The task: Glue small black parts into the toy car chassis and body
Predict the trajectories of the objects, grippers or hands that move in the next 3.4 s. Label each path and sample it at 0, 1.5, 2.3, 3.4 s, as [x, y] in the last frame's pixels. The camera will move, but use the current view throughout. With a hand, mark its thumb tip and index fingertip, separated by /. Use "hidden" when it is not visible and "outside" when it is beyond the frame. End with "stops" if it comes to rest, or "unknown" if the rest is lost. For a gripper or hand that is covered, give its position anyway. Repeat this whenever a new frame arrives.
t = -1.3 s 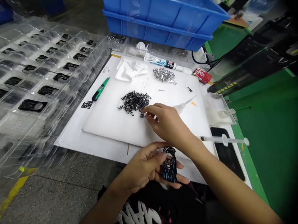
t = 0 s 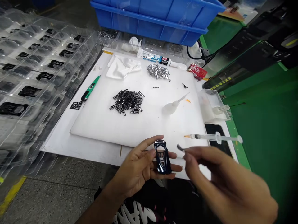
dark blue toy car body: [162, 157] [168, 171] [170, 185] [165, 171]
small black plastic part: [181, 148] [170, 169] hidden hidden
left hand: [156, 147]/[164, 137] [162, 177]/[166, 160] unknown
right hand: [191, 161]/[191, 156] [175, 174]/[179, 168] [183, 185]/[182, 186] [171, 171]/[175, 160]

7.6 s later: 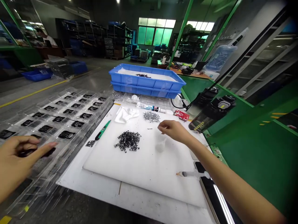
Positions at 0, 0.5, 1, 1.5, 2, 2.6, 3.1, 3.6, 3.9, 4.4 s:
dark blue toy car body: hidden hidden [149, 201] [152, 215] [147, 206] [145, 205] [144, 204] [144, 206] [144, 199] [144, 198]
small silver part: hidden hidden [161, 191] [153, 191] [145, 192] [144, 190] [143, 192] hidden hidden hidden
right hand: [162, 126]/[163, 129] [155, 122]/[156, 122] [165, 200]/[162, 192] [154, 195]/[153, 193] [150, 194]/[152, 188] [154, 199]/[148, 190] [155, 202]/[147, 191] [152, 200]/[146, 190] [154, 198]/[146, 191] [152, 198]/[147, 187]

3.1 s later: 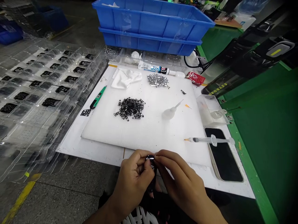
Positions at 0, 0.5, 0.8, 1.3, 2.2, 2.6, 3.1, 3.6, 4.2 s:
dark blue toy car body: [151, 168] [151, 169] [151, 163] [151, 162] [148, 159] [146, 158] [143, 161] stops
translucent glue squeeze bottle: [169, 113] [169, 113] [169, 113] [169, 113] [169, 113] [169, 113] [187, 151] [178, 153] [177, 153]
left hand: [156, 159]/[157, 154] [156, 158]/[157, 153] [153, 158]/[156, 154] [155, 156]/[157, 151] [153, 152]/[153, 157] [154, 150]/[155, 151] [150, 155]/[152, 158] stops
right hand: [162, 166]/[155, 157] [160, 164]/[153, 156] [162, 163]/[154, 157] [160, 162]/[154, 153] [156, 158]/[155, 157] [164, 113]/[167, 107] [178, 136]/[188, 152] [171, 137]/[173, 154] [169, 137]/[171, 154]

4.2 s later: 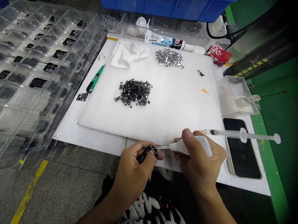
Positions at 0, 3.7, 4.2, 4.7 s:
translucent glue squeeze bottle: [190, 147] [167, 106] stops
thin metal rod: [275, 93] hidden hidden [178, 147]

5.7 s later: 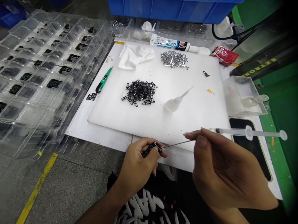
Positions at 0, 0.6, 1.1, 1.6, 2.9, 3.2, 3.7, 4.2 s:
dark blue toy car body: [152, 149] [151, 150] [151, 150] [152, 149] [173, 150] stops
thin metal rod: [182, 143] [180, 144] [244, 116] outside [285, 92] stops
syringe with orange tip: [244, 132] [244, 132] [244, 132] [244, 132] [227, 141] [222, 141] [223, 143] [227, 145]
left hand: [160, 145]/[163, 148] [160, 144]/[163, 147] [162, 144]/[163, 150] [163, 143]/[164, 149] [167, 143]/[167, 128] stops
right hand: [194, 138]/[195, 130] [197, 144]/[197, 133] unknown

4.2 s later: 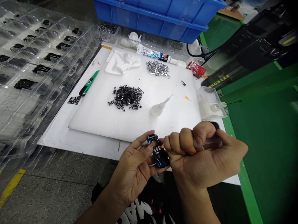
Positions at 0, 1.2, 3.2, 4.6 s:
dark blue toy car body: [158, 152] [158, 151] [145, 186] [146, 154]
syringe with orange tip: [199, 144] [246, 152] [204, 126] [204, 126]
left hand: [153, 145]/[153, 132] [153, 145]/[154, 131] [140, 178]/[150, 160] [142, 148]/[142, 134]
right hand: [217, 127]/[202, 144] [290, 133]/[247, 150] unknown

